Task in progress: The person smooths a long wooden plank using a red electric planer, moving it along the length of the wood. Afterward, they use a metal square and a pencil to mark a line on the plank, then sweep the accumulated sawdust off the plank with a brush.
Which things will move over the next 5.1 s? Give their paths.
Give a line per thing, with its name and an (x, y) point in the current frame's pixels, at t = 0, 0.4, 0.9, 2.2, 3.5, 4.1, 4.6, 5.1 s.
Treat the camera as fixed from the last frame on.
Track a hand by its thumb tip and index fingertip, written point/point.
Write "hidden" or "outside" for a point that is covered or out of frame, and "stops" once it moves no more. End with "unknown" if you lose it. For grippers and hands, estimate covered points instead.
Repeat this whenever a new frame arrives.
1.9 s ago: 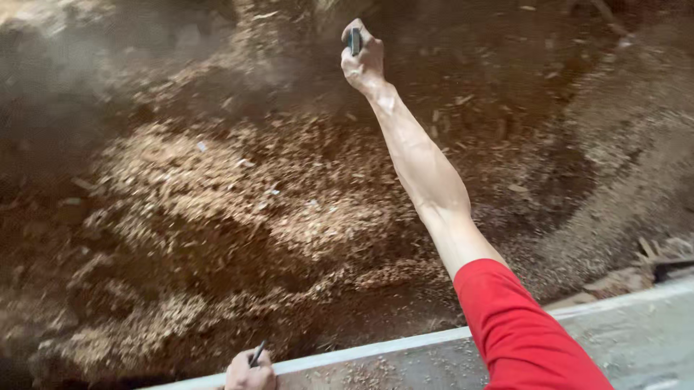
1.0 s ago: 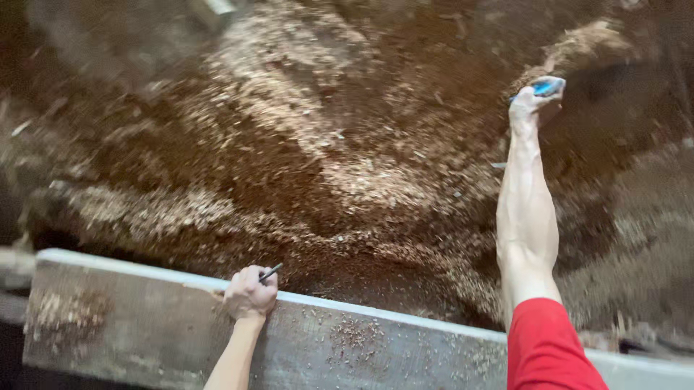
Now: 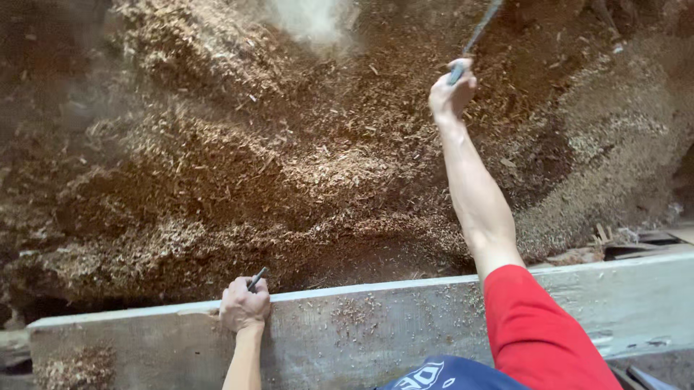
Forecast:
metal try square with blue handle: (468, 48) (326, 78) (384, 68) (210, 143) (244, 176) (163, 118) (27, 123) (290, 57)
dark pencil: (257, 278) (256, 280) (260, 279) (258, 278) (163, 303) (154, 306) stops
left hand: (255, 279)/(251, 284) (257, 281)/(252, 286) (257, 279)/(253, 283) (258, 277)/(252, 281) (163, 297)/(158, 303) (145, 303)/(143, 307) stops
right hand: (441, 69)/(438, 62) (328, 74)/(321, 78) (367, 80)/(362, 84) (217, 141)/(212, 138) (249, 185)/(243, 185) (152, 112)/(153, 108) (75, 152)/(56, 143) (285, 61)/(279, 52)

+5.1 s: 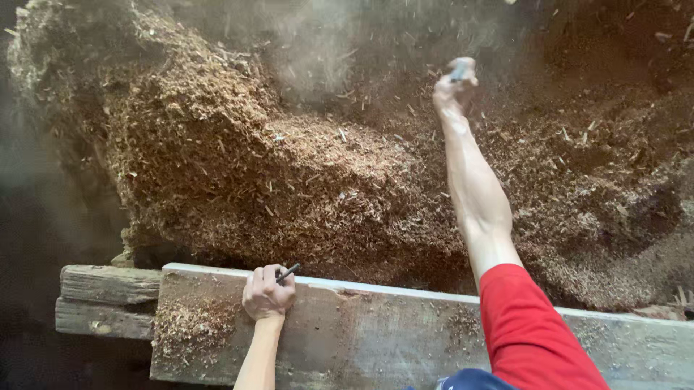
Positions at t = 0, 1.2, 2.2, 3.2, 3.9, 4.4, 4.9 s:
metal try square with blue handle: (460, 70) (398, 167) (139, 110) (242, 152) (136, 165) (448, 172) (242, 208)
dark pencil: (287, 273) (287, 272) (284, 273) (283, 270) (279, 266) (279, 263) (261, 267)
left hand: (280, 269)/(278, 273) (278, 271)/(274, 276) (272, 268)/(270, 272) (271, 271)/(269, 274) (275, 270)/(268, 274) (277, 268)/(272, 270) (267, 265)/(248, 269)
right hand: (453, 73)/(451, 64) (385, 185)/(380, 183) (150, 108)/(135, 99) (238, 155)/(231, 162) (151, 165)/(138, 162) (407, 215)/(407, 209) (262, 221)/(244, 218)

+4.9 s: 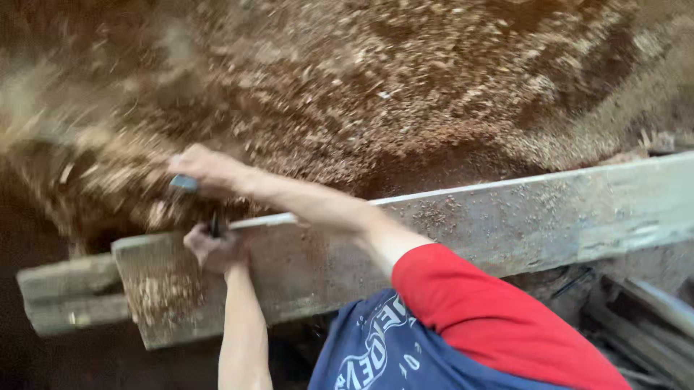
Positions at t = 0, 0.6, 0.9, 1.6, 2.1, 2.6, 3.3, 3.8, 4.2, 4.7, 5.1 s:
metal try square with blue handle: (163, 168) (508, 109) (519, 66) outside outside outside outside outside outside outside outside
dark pencil: (215, 224) (245, 220) (456, 185) (463, 173) (464, 176) (463, 177) (466, 178) (470, 170) (460, 177) (462, 174) (455, 172)
left hand: (219, 220)/(203, 229) (251, 210)/(242, 213) (455, 184)/(445, 184) (468, 172)/(457, 179) (467, 175)/(461, 179) (467, 175)/(460, 180) (468, 175)/(462, 181) (473, 169)/(465, 174) (465, 175)/(458, 179) (467, 171)/(461, 178) (461, 172)/(451, 180)
right hand: (192, 176)/(168, 177) (511, 110)/(502, 108) (530, 69)/(527, 71) outside outside outside outside outside outside outside outside

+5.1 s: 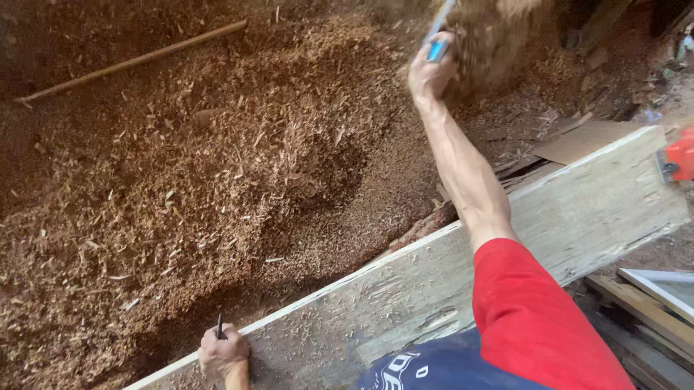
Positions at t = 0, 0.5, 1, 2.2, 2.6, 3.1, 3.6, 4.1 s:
metal try square with blue handle: (439, 27) (399, 16) (358, 100) (436, 140) (294, 170) (437, 124) (250, 126) (408, 113)
dark pencil: (219, 326) (222, 330) (217, 325) (277, 304) stops
left hand: (222, 326)/(221, 333) (223, 325)/(221, 333) (220, 322)/(220, 333) (273, 301)/(271, 306) (280, 306)/(276, 309) (278, 303)/(275, 305) stops
right hand: (427, 38)/(427, 37) (396, 17)/(389, 16) (381, 129)/(378, 128) (416, 159)/(414, 157) (297, 173)/(290, 171) (411, 148)/(412, 147) (276, 153)/(267, 151) (407, 132)/(405, 130)

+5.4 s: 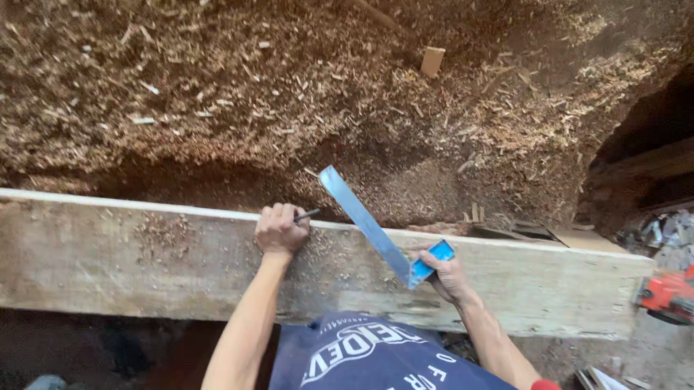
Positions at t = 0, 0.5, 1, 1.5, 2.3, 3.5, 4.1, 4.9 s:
dark pencil: (306, 216) (304, 213) (303, 220) (302, 223) (309, 204) (312, 201) (357, 264) (245, 247)
short wooden block: (432, 62) (432, 62) outside (358, 4) (380, 135) hidden hidden hidden
long thin wooden stick: (374, 13) (374, 13) (374, 13) outside (317, 28) hidden hidden hidden
left hand: (298, 209)/(292, 216) (299, 211)/(291, 216) (295, 207)/(291, 214) (295, 207)/(291, 216) (294, 210)/(289, 214) (294, 209)/(288, 209) (345, 286)/(335, 277) (221, 385)/(231, 385)
right hand: (420, 252)/(421, 252) (404, 81)/(415, 64) outside (390, 30)/(390, 12) (371, 142)/(389, 121) (225, 172)/(236, 178) (347, 293)/(350, 274) (246, 267)/(254, 248)

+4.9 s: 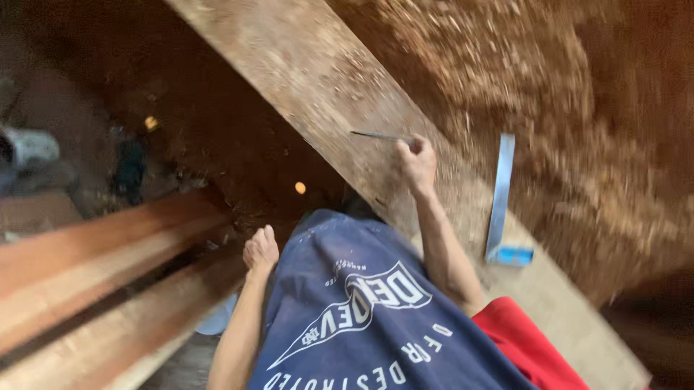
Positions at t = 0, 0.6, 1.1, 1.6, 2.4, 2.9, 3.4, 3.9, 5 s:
metal try square with blue handle: (500, 208) (504, 174) (395, 110) outside outside outside outside outside outside
dark pencil: (382, 136) (369, 132) (365, 135) (371, 130) stops
left hand: (271, 227)/(269, 236) (276, 241)/(273, 251) (340, 117)/(337, 114) outside outside outside outside stops
right hand: (402, 141)/(411, 135) (488, 181)/(513, 183) (396, 122)/(400, 120) outside outside outside outside outside outside

